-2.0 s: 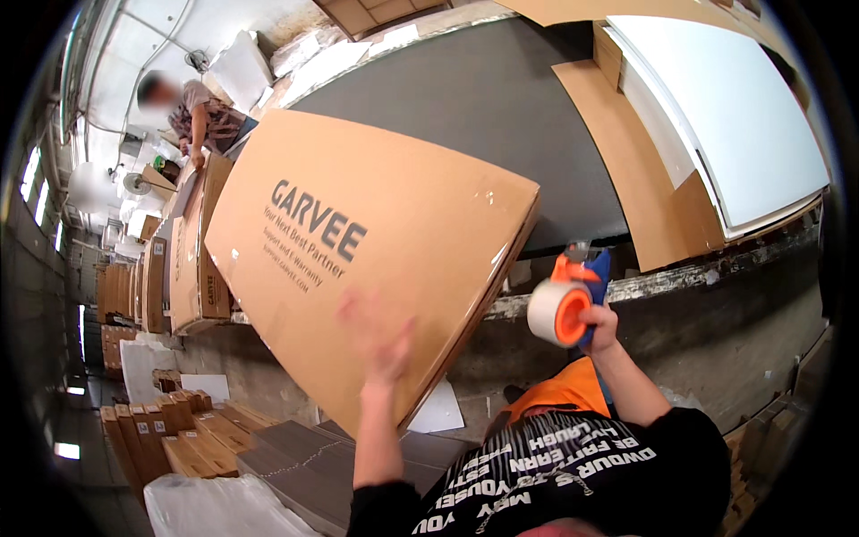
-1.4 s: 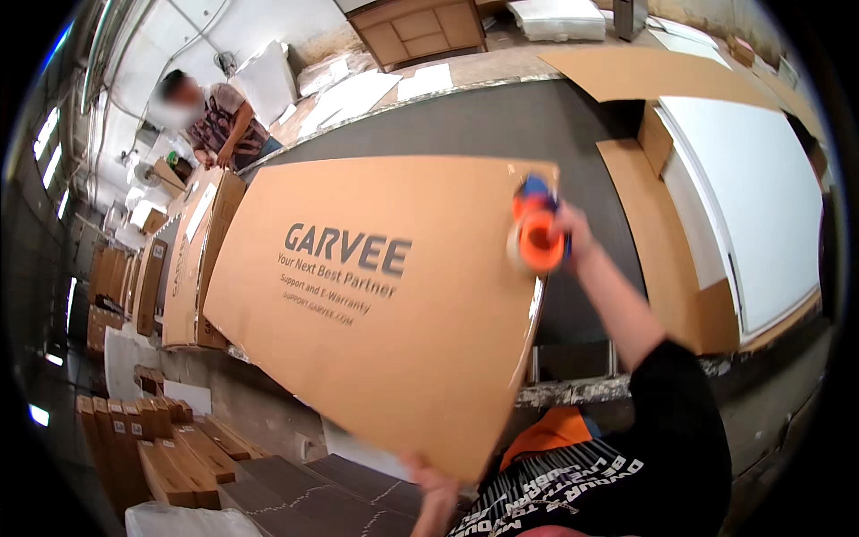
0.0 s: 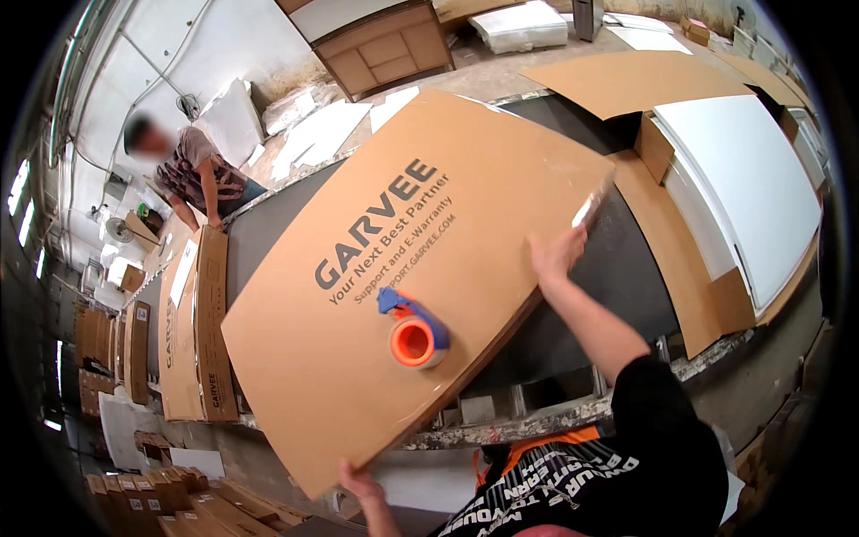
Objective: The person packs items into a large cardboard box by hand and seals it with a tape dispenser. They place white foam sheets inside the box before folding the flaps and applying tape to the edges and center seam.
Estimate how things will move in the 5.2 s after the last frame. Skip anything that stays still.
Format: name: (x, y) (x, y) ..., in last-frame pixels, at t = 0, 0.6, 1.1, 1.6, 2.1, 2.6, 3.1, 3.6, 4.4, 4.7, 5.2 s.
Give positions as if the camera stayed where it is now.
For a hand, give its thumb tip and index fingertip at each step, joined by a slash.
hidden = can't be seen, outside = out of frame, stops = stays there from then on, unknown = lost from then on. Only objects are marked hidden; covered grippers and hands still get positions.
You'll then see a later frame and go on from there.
large GARVEE cardboard box: (409, 268) (401, 288) (429, 278) (470, 301) (441, 336) (441, 334) (422, 287) (394, 270) (436, 278) (422, 281) (406, 283)
orange and blue tape dispenser: (415, 332) (438, 263) (496, 373) (496, 373) (496, 373) (496, 373) (496, 373) (483, 273) (549, 392) (558, 386) (302, 398)
left hand: (347, 461)/(351, 447) (386, 471)/(370, 442) (280, 316)/(278, 330) (333, 357)/(324, 370) (395, 444)/(381, 402) (416, 448)/(407, 407) (468, 403)/(486, 359) (495, 386)/(511, 341) (518, 376)/(556, 318) (505, 372)/(535, 316) (379, 425)/(348, 375)
right hand: (528, 228)/(579, 216) (420, 255)/(414, 232) (509, 423)/(537, 401) (614, 346)/(621, 346) (547, 434)/(591, 415) (585, 431)/(549, 420) (606, 311)/(610, 302) (531, 258)/(528, 222) (562, 395)/(568, 381) (550, 399)/(563, 377) (358, 387)/(358, 357)

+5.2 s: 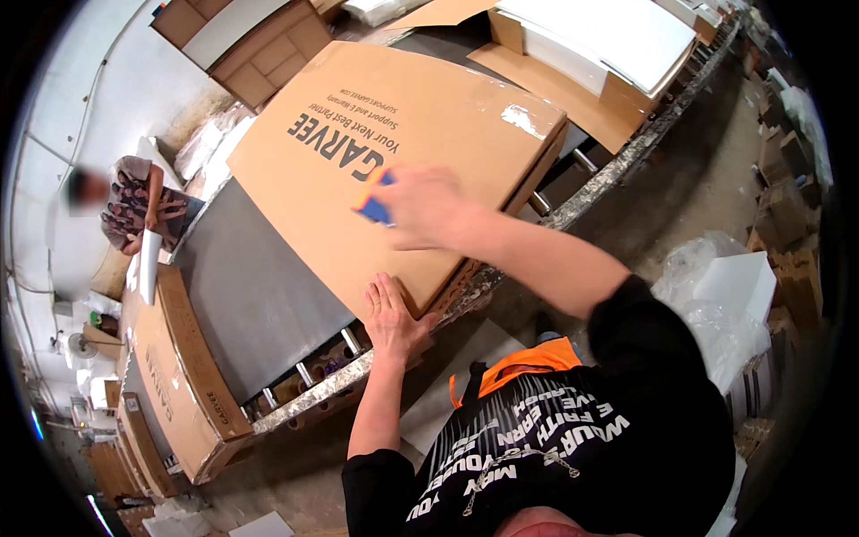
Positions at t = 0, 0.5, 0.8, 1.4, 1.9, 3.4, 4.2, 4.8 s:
large GARVEE cardboard box: (396, 161) (392, 169) (399, 168) (436, 121) (390, 188) (398, 220) (484, 113) (461, 122)
orange and blue tape dispenser: (381, 201) (499, 300) (588, 100) (524, 227) (434, 355) (374, 405) (531, 110) (530, 289)
left hand: (432, 317)/(379, 276) (426, 325)/(391, 280) (411, 343)/(378, 308) (560, 176)/(562, 158) (468, 267)/(463, 257) (386, 361)/(398, 352) (541, 159)/(524, 109) (512, 160)/(505, 170)
right hand: (408, 227)/(396, 201) (478, 329)/(472, 318) (591, 118)/(580, 110) (532, 236)/(526, 213) (440, 365)/(443, 328) (377, 411)/(364, 390) (518, 125)/(498, 117) (529, 299)/(506, 293)

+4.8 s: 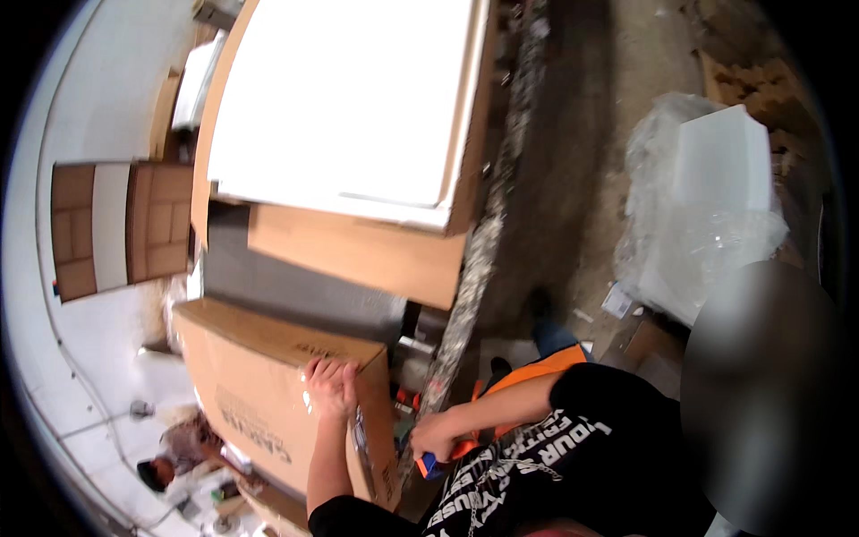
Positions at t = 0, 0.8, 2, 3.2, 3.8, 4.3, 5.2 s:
orange and blue tape dispenser: (440, 458) (680, 127) outside outside stops
bunch of white foam sheets: hidden (779, 154) (725, 165) hidden hidden hidden hidden
left hand: (350, 368)/(354, 369) (441, 46)/(418, 13) outside outside unknown
right hand: (448, 454)/(430, 451) (673, 145)/(673, 118) (710, 181)/(724, 179) unknown

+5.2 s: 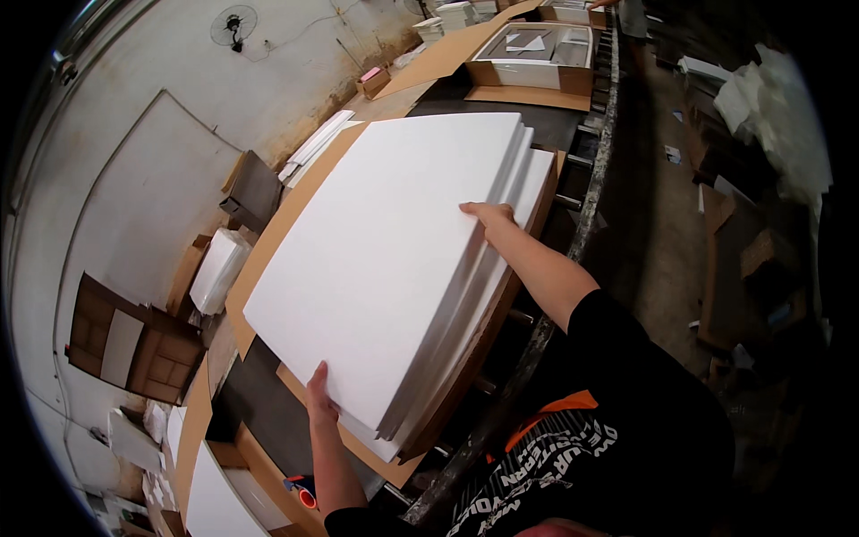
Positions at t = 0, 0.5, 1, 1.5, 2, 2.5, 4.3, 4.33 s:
orange and blue tape dispenser: (303, 493) (303, 493) (303, 493) (303, 493) (303, 493) (297, 493) outside outside
bunch of white foam sheets: (389, 262) (431, 186) (513, 30) hidden hidden hidden (473, 86) (473, 86)
white foam sheet: (212, 503) (212, 503) (212, 503) (212, 503) (212, 503) (212, 503) (238, 536) (240, 536)
left hand: (323, 362)/(332, 359) (349, 332)/(364, 311) (443, 352)/(406, 358) (468, 506)/(434, 500) outside outside outside outside
right hand: (462, 209)/(491, 215) (461, 267)/(498, 231) (587, 52)/(586, 45) (402, 272)/(382, 264) (327, 502)/(325, 483) (311, 477)/(316, 468) outside/(270, 531) outside/(271, 530)

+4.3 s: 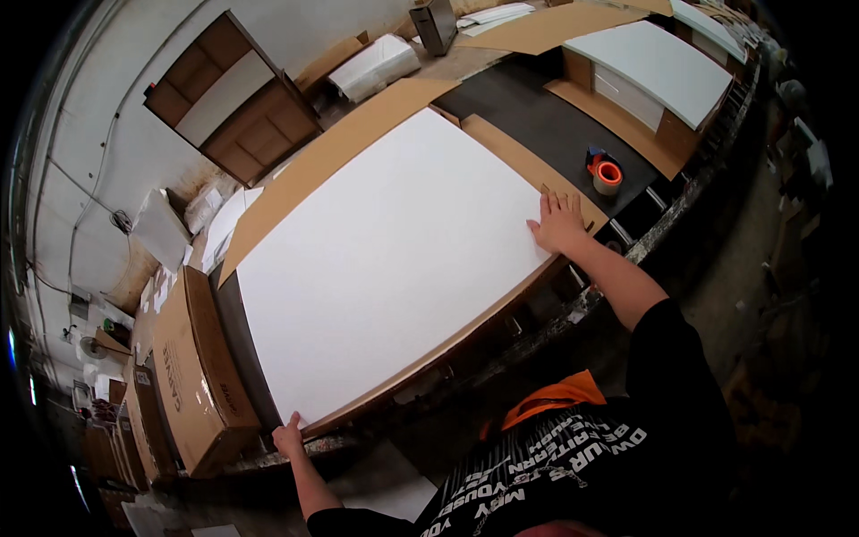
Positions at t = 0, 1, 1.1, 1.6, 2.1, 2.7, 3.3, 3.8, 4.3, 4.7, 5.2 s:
orange and blue tape dispenser: (604, 172) (604, 172) (604, 172) (604, 172) (604, 172) (604, 172) (604, 172) (604, 172) (575, 214) (447, 206) (521, 350)
large GARVEE cardboard box: (396, 266) (396, 266) (396, 266) (396, 266) (388, 295) (412, 279) (392, 269) (406, 273) (397, 264) (391, 258) (381, 285)
white foam sheet: (389, 263) (388, 274) (378, 292) (378, 292) (378, 292) hidden hidden hidden hidden hidden hidden
left hand: (297, 415)/(289, 431) (467, 336)/(431, 308) (468, 337)/(429, 313) (462, 337)/(430, 319) (457, 342)/(422, 316) (447, 371)/(437, 347) (423, 364)/(402, 300) (441, 365)/(432, 307) (434, 371)/(430, 317) (449, 346)/(447, 296) (445, 351)/(445, 305)
right hand: (532, 221)/(547, 196) (515, 287)/(503, 243) (503, 222)/(495, 195) (437, 86)/(440, 87) (472, 106)/(473, 103) (526, 304)/(516, 282) (533, 299)/(541, 255) (489, 288)/(494, 285) (587, 224)/(591, 211) (463, 231)/(457, 210) (493, 364)/(499, 354)

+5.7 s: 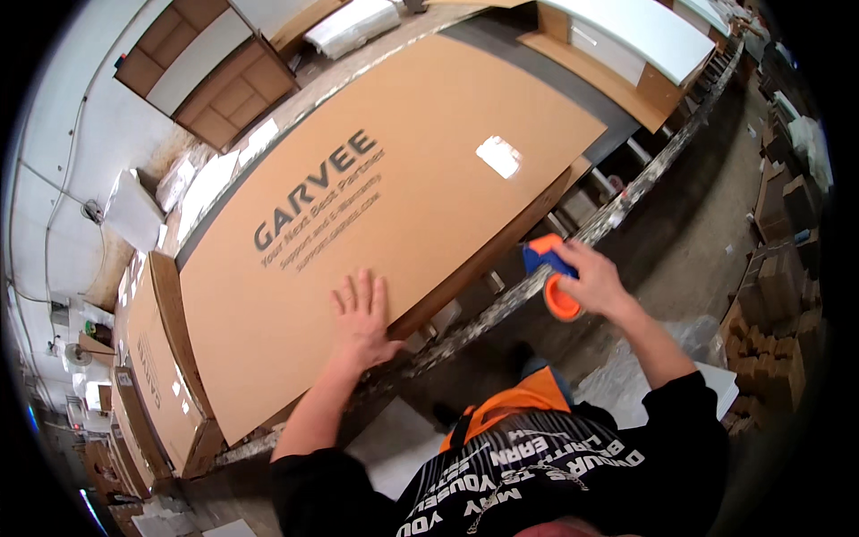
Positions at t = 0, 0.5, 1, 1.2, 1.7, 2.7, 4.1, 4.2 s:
orange and blue tape dispenser: (554, 275) (364, 318) (392, 372) (383, 417) (255, 444) (255, 446) (550, 174) (548, 174)
large GARVEE cardboard box: (376, 215) (333, 260) (307, 282) (300, 292) (283, 317) (274, 311) (380, 223) (376, 209)
left hand: (404, 332)/(379, 272) (392, 339)/(382, 293) (385, 348)/(369, 301) (327, 400)/(304, 357) (316, 410)/(287, 375) (297, 414)/(305, 407) (366, 348)/(327, 324) (453, 289)/(411, 248)
right hand: (552, 279)/(547, 245) (411, 297)/(415, 280) (434, 365)/(437, 339) (434, 382)/(432, 350) (309, 424)/(319, 406) (352, 420)/(310, 425) (592, 192)/(559, 190) (586, 199)/(559, 196)

